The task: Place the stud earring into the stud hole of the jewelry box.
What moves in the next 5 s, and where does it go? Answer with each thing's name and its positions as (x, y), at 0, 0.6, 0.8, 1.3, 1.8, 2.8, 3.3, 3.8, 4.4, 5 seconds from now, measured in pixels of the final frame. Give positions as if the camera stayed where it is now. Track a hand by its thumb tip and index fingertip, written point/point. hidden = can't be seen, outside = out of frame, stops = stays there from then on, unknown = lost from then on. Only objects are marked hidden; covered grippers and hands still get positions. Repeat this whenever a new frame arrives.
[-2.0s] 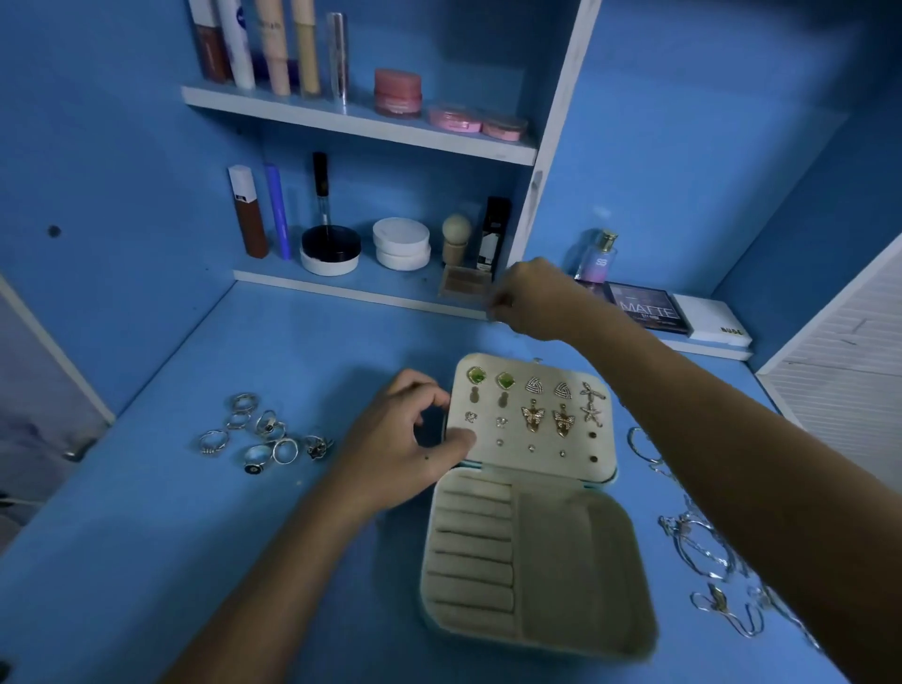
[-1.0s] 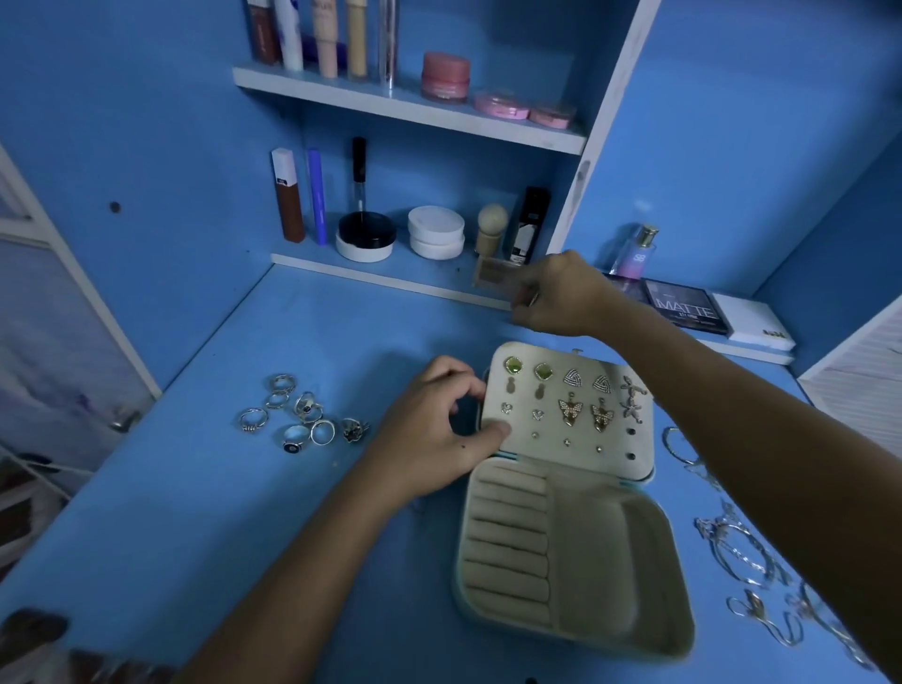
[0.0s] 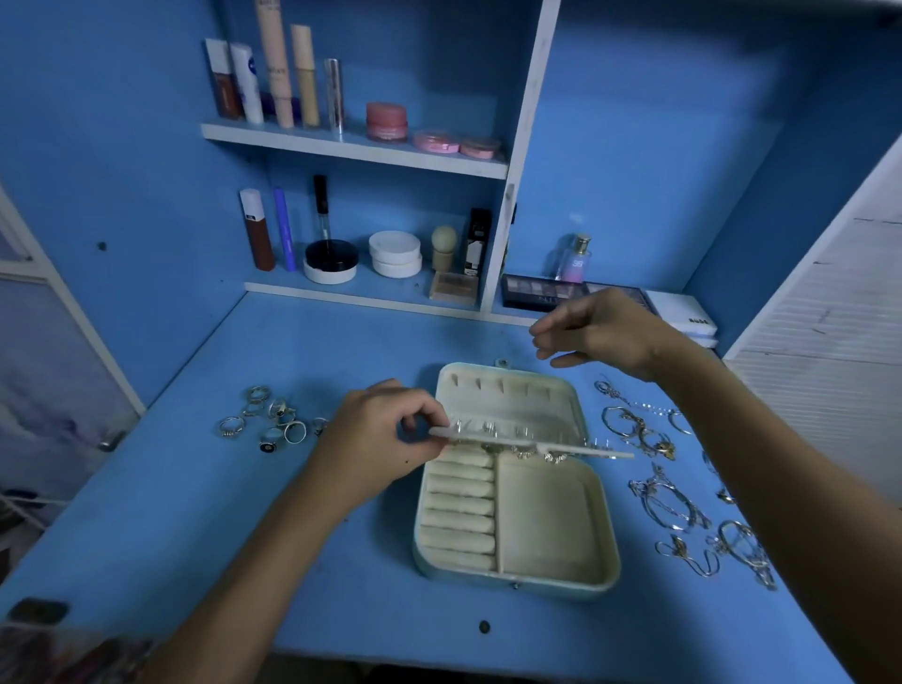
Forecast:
cream earring panel of jewelry box: (530, 443) (526, 466) (525, 466) (526, 467) (526, 463) (525, 462) (525, 461) (525, 462) (526, 445) (516, 389)
left hand: (448, 441)/(443, 429) (451, 455)/(441, 440) (453, 460)/(439, 442) (452, 459)/(434, 434) (456, 458)/(433, 440) (453, 453)/(430, 440) (452, 453)/(428, 442) (452, 453)/(433, 436) (451, 445)/(435, 435) (448, 416)/(441, 392)
right hand: (545, 344)/(536, 339) (477, 404)/(463, 392) (471, 420)/(456, 403) (468, 426)/(458, 410) (465, 424)/(452, 409) (466, 420)/(443, 403) (463, 425)/(447, 410) (543, 393)/(539, 384) (610, 459)/(611, 458) (594, 404)/(585, 383)

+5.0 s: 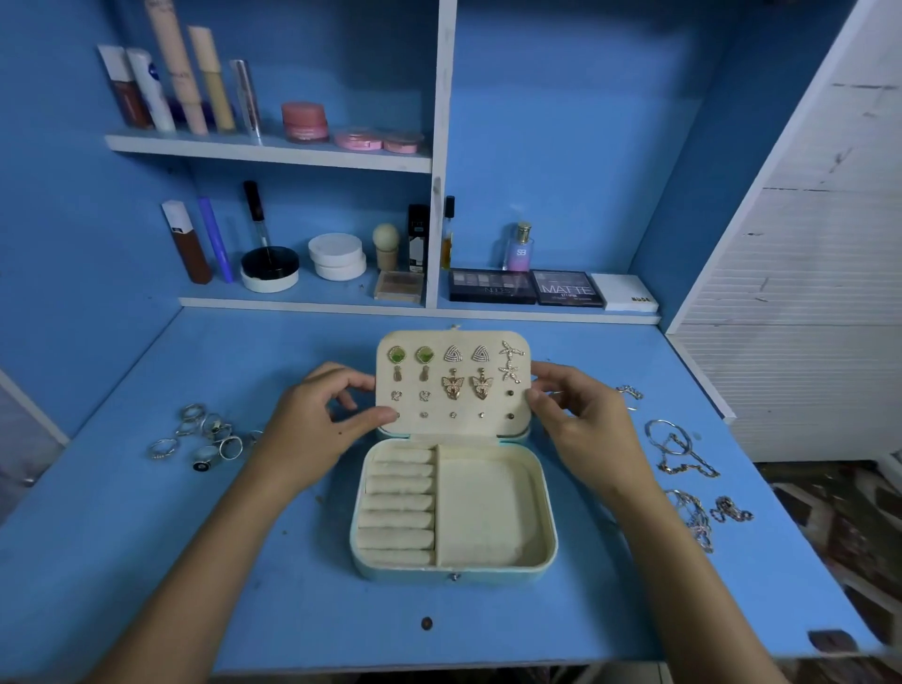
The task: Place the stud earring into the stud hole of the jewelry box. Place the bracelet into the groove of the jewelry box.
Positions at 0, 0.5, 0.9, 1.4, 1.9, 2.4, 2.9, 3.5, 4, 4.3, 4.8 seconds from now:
cream earring panel of jewelry box: (452, 382) (457, 393) (465, 398) (520, 406) stops
large silver hoop bracelet: (605, 485) (605, 485) (605, 485) (605, 485) (605, 485) (605, 485) (604, 481) (605, 479) (613, 457) (598, 440) (508, 463)
large silver hoop bracelet: (668, 437) (668, 437) (668, 437) (668, 437) (668, 437) (668, 437) (667, 440) (661, 431) (658, 416) (656, 398) (598, 403)
left hand: (389, 416)/(381, 392) (384, 409)/(385, 390) (387, 409)/(387, 398) (445, 374)/(432, 392) (617, 440)/(616, 437) (627, 461)/(626, 463) (622, 455)/(625, 461) (623, 451)/(621, 459) (614, 426)/(622, 436) (611, 409)/(616, 420) (518, 438)/(529, 441)
right hand: (534, 390)/(523, 369) (532, 397)/(517, 395) (528, 395)/(520, 382) (609, 382)/(593, 370) (688, 409)/(672, 404) (684, 421)/(669, 423) (675, 430)/(685, 427) (676, 418)/(682, 415) (684, 401)/(660, 398) (682, 385)/(661, 377) (613, 378)/(593, 380)

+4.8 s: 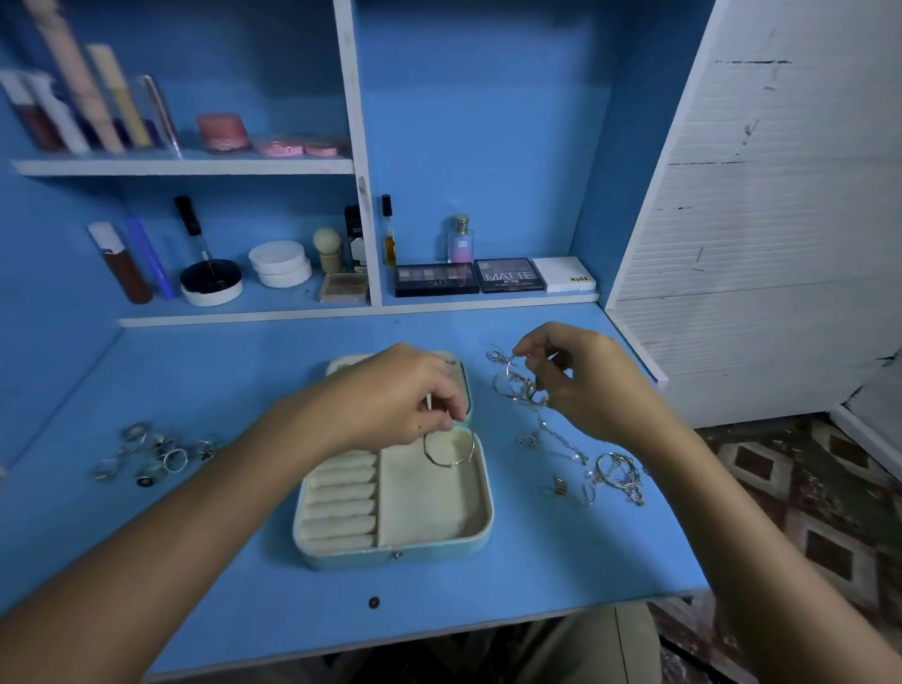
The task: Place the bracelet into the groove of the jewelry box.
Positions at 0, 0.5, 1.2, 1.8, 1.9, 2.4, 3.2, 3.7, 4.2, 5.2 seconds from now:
large silver hoop bracelet: (448, 444) (407, 468) stops
large silver hoop bracelet: (524, 378) (486, 404) (416, 464) (409, 464) stops
gold hoop bracelet: (507, 386) (507, 386) (507, 386) (507, 386) (507, 386) (507, 386) (507, 386) (507, 386) (516, 387) (511, 364)
gold hoop bracelet: (616, 470) (616, 470) (616, 470) (616, 470) (616, 470) (616, 470) (616, 470) (616, 470) (613, 472) (602, 412)
left hand: (452, 419)/(463, 421) (411, 443)/(428, 441) (395, 429)/(387, 424) (394, 433)/(395, 427) (391, 432)/(393, 428) (396, 438)/(393, 431) (475, 400)/(457, 387) (524, 393)/(510, 368) (523, 396)/(506, 369) (514, 354)/(512, 350)
right hand: (537, 353)/(517, 357) (497, 384)/(477, 375) (438, 432)/(434, 432) (438, 439)/(427, 445) (438, 440)/(428, 446) (442, 437)/(429, 442) (590, 413)/(582, 406) (610, 466)/(600, 454) (616, 452)/(615, 455) (606, 389)/(593, 395)

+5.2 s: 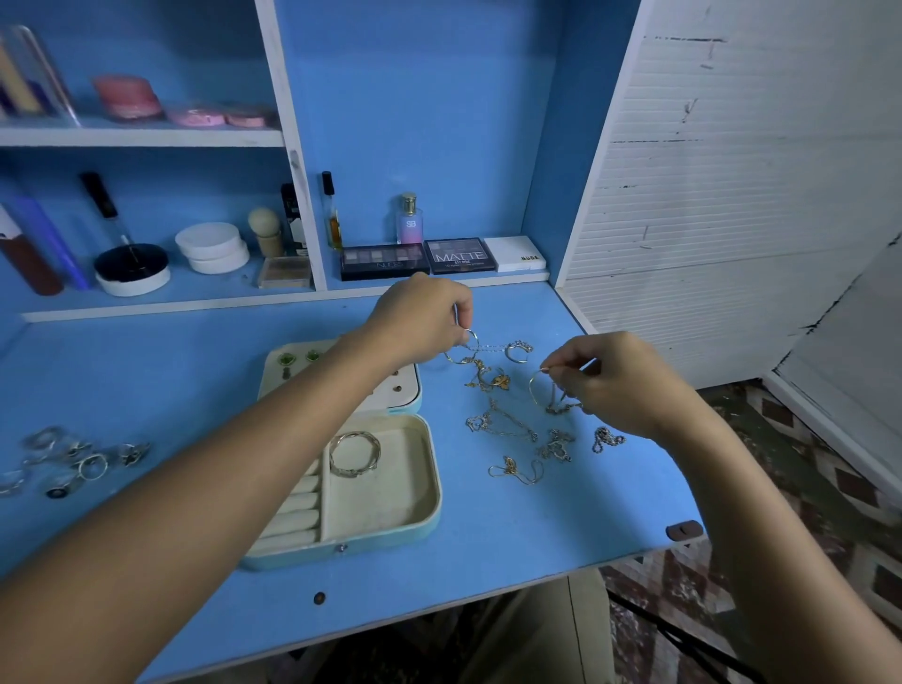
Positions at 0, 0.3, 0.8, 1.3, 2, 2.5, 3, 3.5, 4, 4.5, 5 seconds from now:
gold hoop bracelet: (461, 346) (467, 344) (464, 371) (436, 388) (404, 456) (395, 440) (386, 423) (378, 409) (402, 441) stops
gold hoop bracelet: (550, 389) (525, 382) (473, 369) (443, 386) (403, 458) (403, 454) stops
left hand: (464, 335)/(461, 331) (471, 333)/(472, 325) (459, 354)/(464, 355) (444, 364)/(441, 366) (399, 422)/(416, 420) (394, 421)/(409, 422) (378, 398)/(386, 404) (377, 390)/(378, 391) (396, 422)/(411, 424) (395, 418)/(403, 412) (403, 423)/(388, 411)
right hand: (554, 366)/(541, 372) (537, 366)/(526, 365) (484, 356)/(476, 355) (458, 368)/(453, 369) (417, 454)/(410, 456) (409, 456)/(393, 457) (400, 448)/(412, 420) (412, 446)/(408, 452) (423, 442)/(423, 446) (409, 450)/(404, 451) (406, 442)/(405, 451)

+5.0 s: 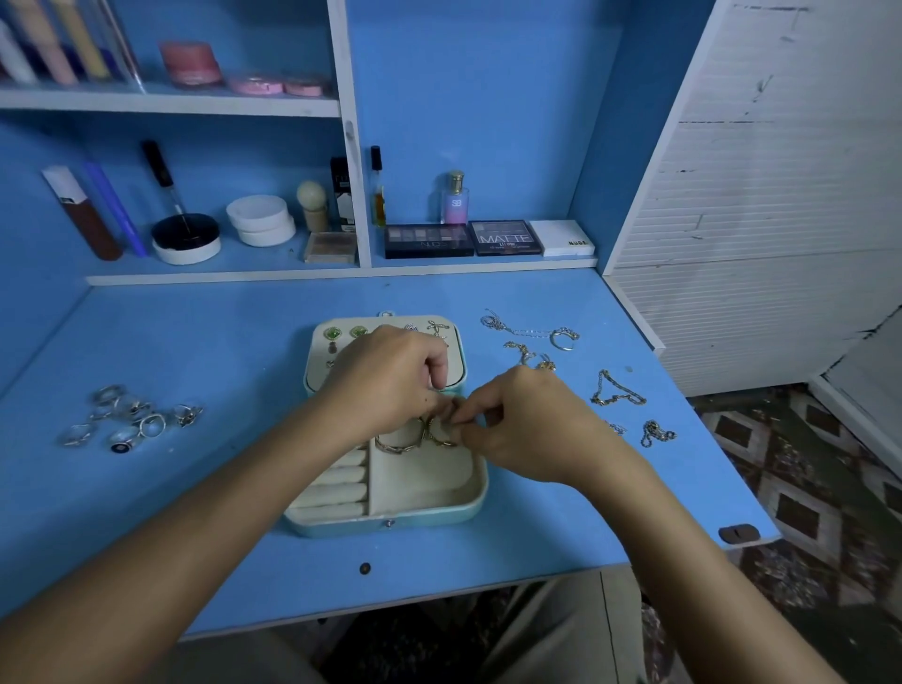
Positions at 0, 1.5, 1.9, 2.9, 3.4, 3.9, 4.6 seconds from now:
small silver hoop bracelet: hidden (539, 354) (539, 352) (449, 449) (428, 469) (425, 461) (429, 461)
small silver hoop bracelet: (564, 338) (566, 340) (566, 338) (540, 341) (509, 377) (455, 450) (424, 461)
left hand: (448, 404)/(436, 390) (540, 366)/(545, 354) (537, 371)/(543, 357) (453, 438)/(465, 440) (432, 447)/(450, 443) (423, 427)/(424, 420) (418, 467)/(404, 435)
right hand: (453, 422)/(452, 431) (555, 336)/(557, 327) (559, 337)/(564, 328) (548, 330)/(539, 327) (521, 362)/(505, 360) (465, 427)/(475, 424) (440, 445)/(445, 442)

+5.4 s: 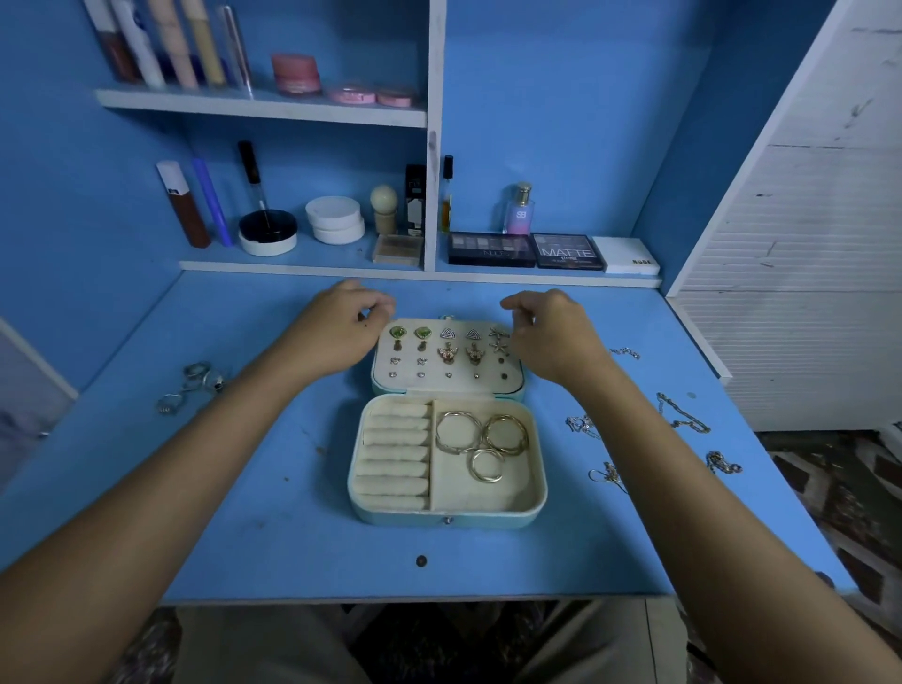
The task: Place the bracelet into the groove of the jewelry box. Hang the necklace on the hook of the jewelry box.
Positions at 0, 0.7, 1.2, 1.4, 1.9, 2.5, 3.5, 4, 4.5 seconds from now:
cream earring panel of jewelry box: (448, 357) (447, 351) (447, 344) (447, 363) (448, 427) (452, 436) stops
thin silver chain necklace: (620, 353) (620, 353) (620, 353) (620, 353) (620, 353) (620, 353) (620, 353) (600, 335) (575, 300)
left hand: (388, 302)/(398, 305) (388, 303)/(399, 309) (367, 308)/(378, 304) (362, 349)/(366, 349) (356, 431)/(358, 418) (464, 332)/(461, 331) (579, 340)/(585, 341) (564, 332)/(563, 344) (597, 273)/(596, 284)
right hand: (524, 316)/(502, 303) (506, 300)/(503, 328) (536, 304)/(520, 299) (541, 342)/(531, 351) (527, 421)/(527, 418) (573, 339)/(562, 340) (600, 350)/(601, 347) (614, 347)/(610, 351) (589, 309)/(584, 297)

